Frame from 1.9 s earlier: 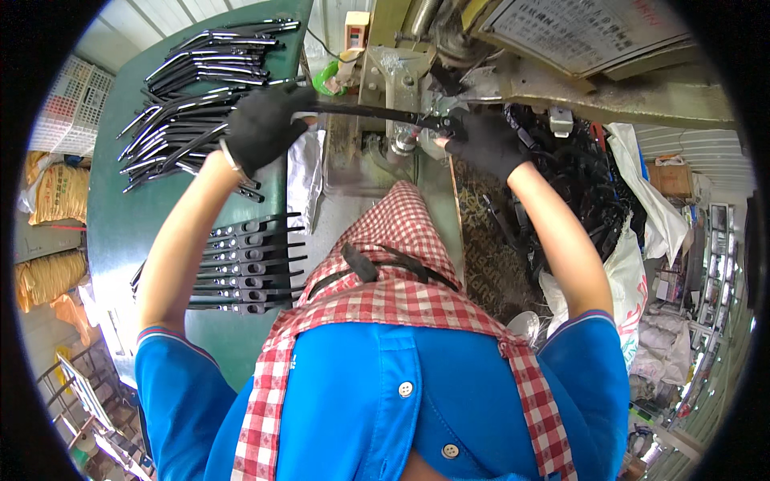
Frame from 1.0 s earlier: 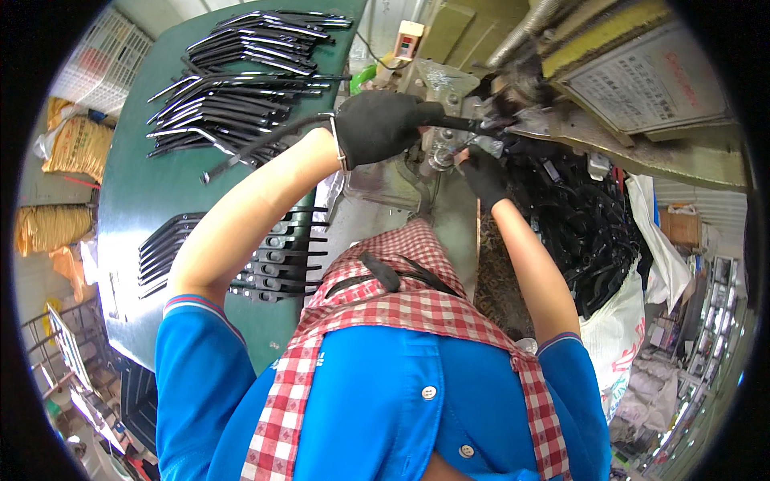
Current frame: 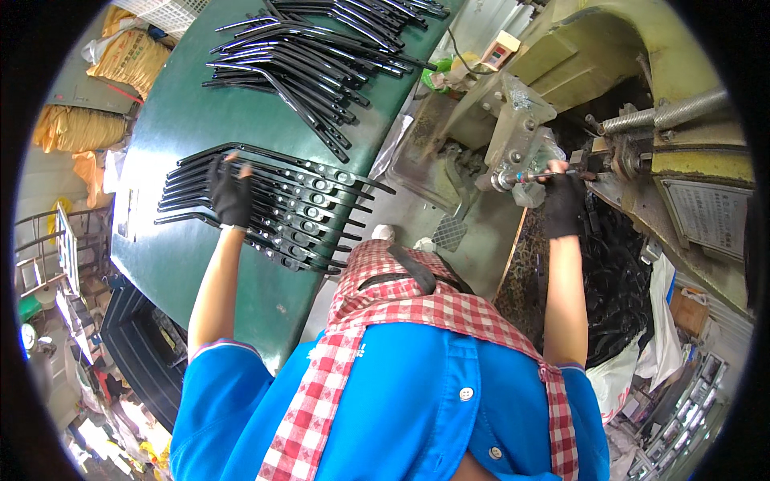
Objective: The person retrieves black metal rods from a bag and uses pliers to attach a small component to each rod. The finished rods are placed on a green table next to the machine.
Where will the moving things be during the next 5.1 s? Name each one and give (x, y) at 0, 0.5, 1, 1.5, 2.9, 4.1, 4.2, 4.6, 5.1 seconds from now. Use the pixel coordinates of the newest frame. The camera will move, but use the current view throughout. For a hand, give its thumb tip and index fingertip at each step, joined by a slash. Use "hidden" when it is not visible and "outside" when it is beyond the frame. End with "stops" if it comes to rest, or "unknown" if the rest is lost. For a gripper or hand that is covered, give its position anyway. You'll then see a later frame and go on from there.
black bent metal rod: hidden hidden hidden (292, 118) (435, 162) (455, 89) (452, 90) (454, 90) (440, 83)
black rod end piece: hidden hidden hidden hidden (541, 250) (567, 188) (565, 188) (560, 193) (554, 197)
left hand: (250, 169)/(237, 160) (265, 158)/(251, 146) (284, 139)/(299, 120) (299, 133)/(309, 122) (466, 200)/(444, 173) (509, 142)/(489, 118) (507, 144)/(487, 120) (506, 146)/(488, 120) (446, 103)/(427, 81)
right hand: (550, 167)/(546, 168) (552, 170)/(548, 165) (593, 254)/(599, 248) (614, 293)/(618, 287) (523, 259)/(535, 244) (554, 203)/(564, 196) (551, 204)/(564, 190) (545, 215)/(557, 205) (551, 220)/(557, 206)

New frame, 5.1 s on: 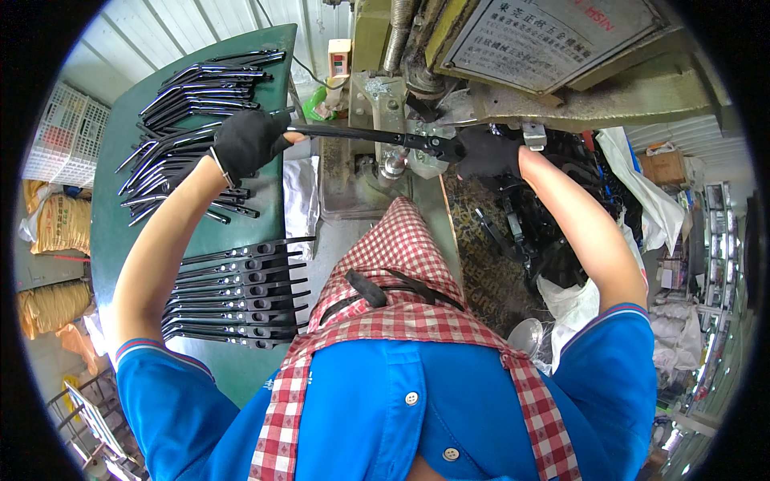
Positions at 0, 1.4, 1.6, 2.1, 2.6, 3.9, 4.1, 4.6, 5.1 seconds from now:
black bent metal rod: (283, 126) (207, 225) (199, 237) (203, 247) stops
black rod end piece: (455, 150) (321, 211) (291, 231) stops
black bent metal rod: hidden hidden hidden (172, 207) (170, 209) (343, 200) (338, 205) (335, 188) (335, 168)
black rod end piece: hidden hidden hidden hidden hidden (482, 162) (468, 175) (477, 172) (467, 149)
left hand: (299, 138)/(278, 130) (245, 225)/(250, 212) (222, 240)/(223, 230) (177, 209)/(166, 205) (178, 235)/(178, 240) (264, 238)/(255, 252) (263, 242)/(259, 251) (259, 216)/(245, 230) (259, 199)/(251, 211)
right hand: (459, 172)/(459, 156) (421, 150)/(426, 146) (428, 145)/(432, 143) (414, 130)/(410, 134) (498, 140)/(502, 134) (490, 166)/(473, 165) (466, 194)/(464, 193) (463, 200)/(468, 179) (452, 169)/(457, 149)

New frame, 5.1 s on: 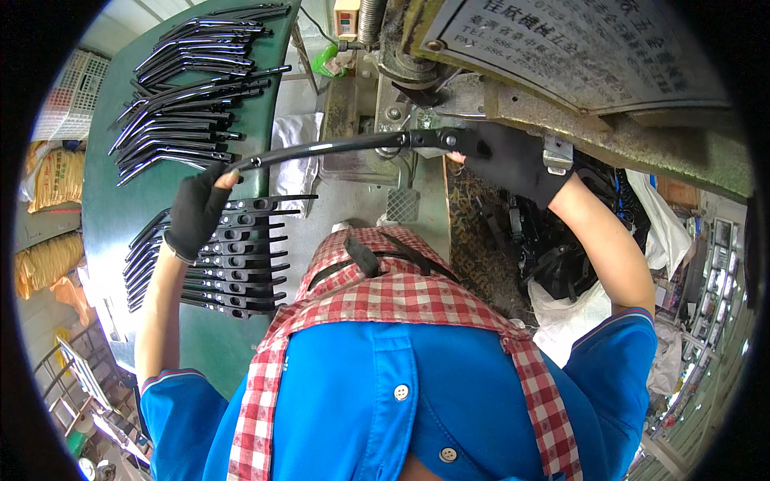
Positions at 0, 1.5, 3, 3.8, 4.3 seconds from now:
black bent metal rod: (313, 148) (248, 117) (177, 299) stops
black rod end piece: (472, 143) (424, 140) (241, 312) stops
left hand: (234, 172)/(228, 182) (307, 122)/(304, 106) (179, 280)/(170, 274) (163, 248)/(147, 244) (409, 224)/(426, 200)
right hand: (454, 158)/(464, 134) (429, 147)/(428, 150) (442, 121)/(442, 113) (420, 107)/(419, 106) (417, 168)/(416, 164)

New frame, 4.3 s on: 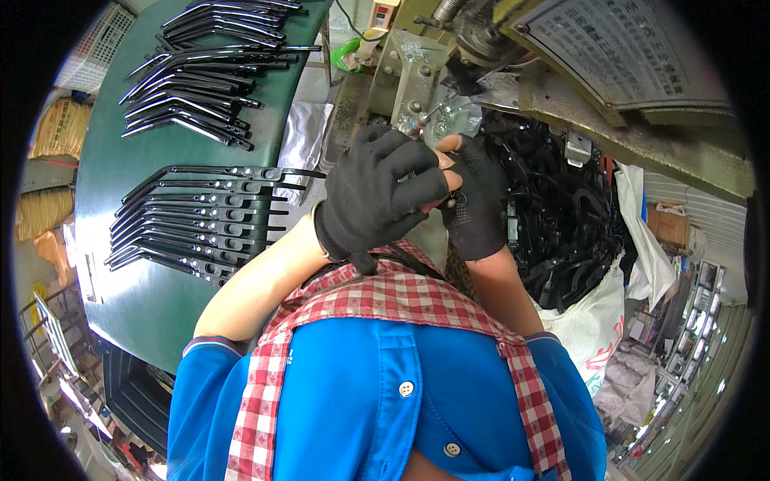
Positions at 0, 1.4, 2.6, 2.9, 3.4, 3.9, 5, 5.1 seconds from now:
black bent metal rod: hidden (189, 124) (328, 175) (332, 170) (336, 168) (346, 102) (289, 70) (289, 72)
black rod end piece: hidden (536, 164) (476, 192) (474, 194) (471, 197) (485, 135) (476, 142) (470, 137)
left hand: (425, 205)/(450, 182) (198, 133)/(192, 127) (210, 210)/(208, 207) (215, 189)/(200, 193) (230, 180)/(219, 189) (242, 125)/(236, 133) (317, 83)/(328, 64) (312, 85)/(318, 71)
right hand: (441, 154)/(439, 151) (525, 166)/(542, 156) (463, 202)/(467, 172) (455, 210)/(464, 187) (450, 209)/(463, 188) (459, 145)/(473, 130) (450, 145)/(466, 130) (440, 177)/(446, 169)

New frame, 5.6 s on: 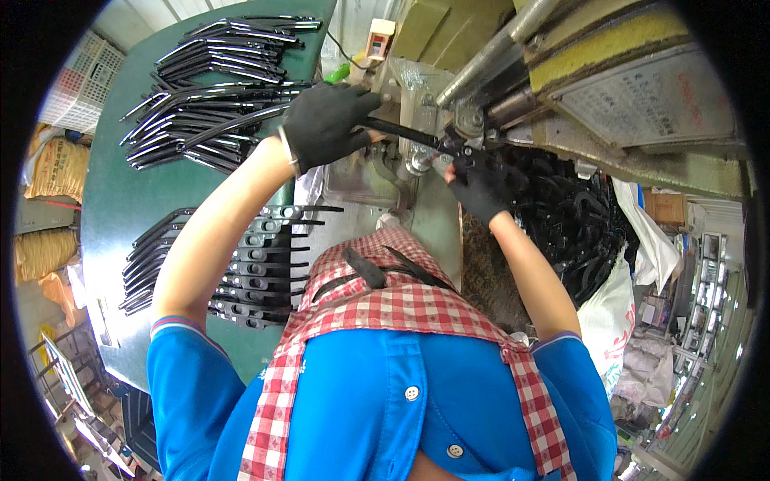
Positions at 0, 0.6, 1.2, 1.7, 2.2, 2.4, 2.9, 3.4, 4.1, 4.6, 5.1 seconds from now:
black bent metal rod: (313, 112) (180, 241) (175, 289) (189, 288) (189, 288) (189, 288) hidden hidden hidden hidden hidden
black rod end piece: (479, 160) (305, 215) (254, 302) (254, 302) (254, 302) (254, 302) hidden hidden hidden hidden hidden
black bent metal rod: hidden hidden hidden (195, 163) (193, 167) (224, 165) (360, 183) (325, 196) (349, 181) (352, 162) (346, 127)
black rod end piece: hidden hidden hidden hidden (502, 179) (524, 162) (518, 175) (483, 194) (485, 206) (482, 186) (476, 156)
left hand: (371, 132)/(377, 109) (212, 239)/(217, 226) (180, 254)/(173, 247) (207, 193)/(215, 169) (204, 179)/(215, 166) (235, 172)/(249, 150) (397, 193)/(388, 177) (371, 204)/(358, 191) (267, 180)/(248, 184) (272, 161)/(255, 165) (277, 124)/(258, 133)
right hand: (448, 174)/(450, 168) (449, 149)/(454, 150) (467, 125)/(461, 130) (455, 165)/(458, 158) (493, 192)/(504, 181) (515, 169)/(517, 163) (542, 184)/(515, 170) (475, 245)/(473, 220) (485, 231)/(489, 215) (483, 201)/(489, 183) (469, 177)/(473, 160)

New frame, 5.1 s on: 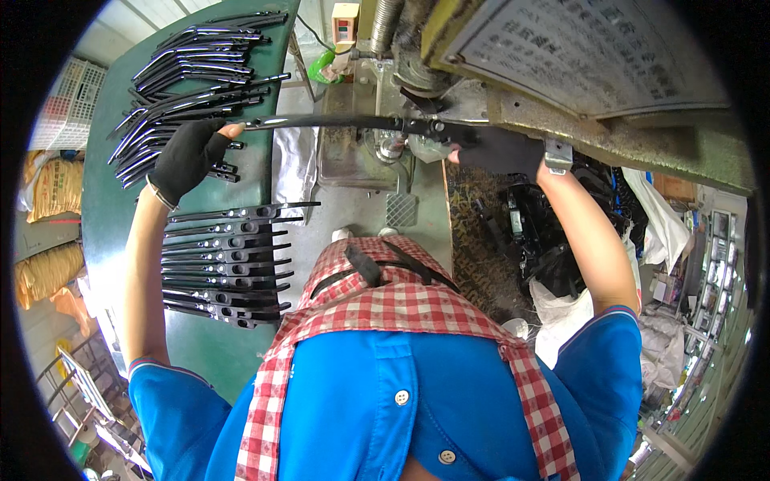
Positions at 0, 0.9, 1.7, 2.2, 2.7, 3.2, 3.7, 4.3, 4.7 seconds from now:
black bent metal rod: (310, 120) (266, 122) (212, 198) (186, 294) hidden hidden hidden hidden hidden
black rod end piece: (461, 135) (456, 137) (367, 167) (254, 304) hidden hidden hidden hidden hidden
black bent metal rod: hidden hidden hidden hidden (178, 168) (187, 181) (265, 172) (279, 188) (289, 161)
black rod end piece: hidden hidden hidden hidden hidden (557, 185) (459, 176) (445, 203) (450, 159)
left hand: (238, 130)/(224, 140) (302, 129)/(301, 116) (249, 194)/(261, 175) (186, 272)/(184, 270) (199, 180)/(193, 163) (196, 187)/(201, 175) (302, 180)/(303, 156) (339, 205)/(325, 188) (351, 169)/(336, 153)
right hand: (448, 158)/(454, 140) (418, 203)/(422, 195) (428, 127)/(438, 124) (440, 110)/(438, 112) (415, 118)/(414, 113) (542, 192)/(550, 177) (457, 194)/(460, 165) (434, 221)/(438, 187) (435, 172)/(447, 152)

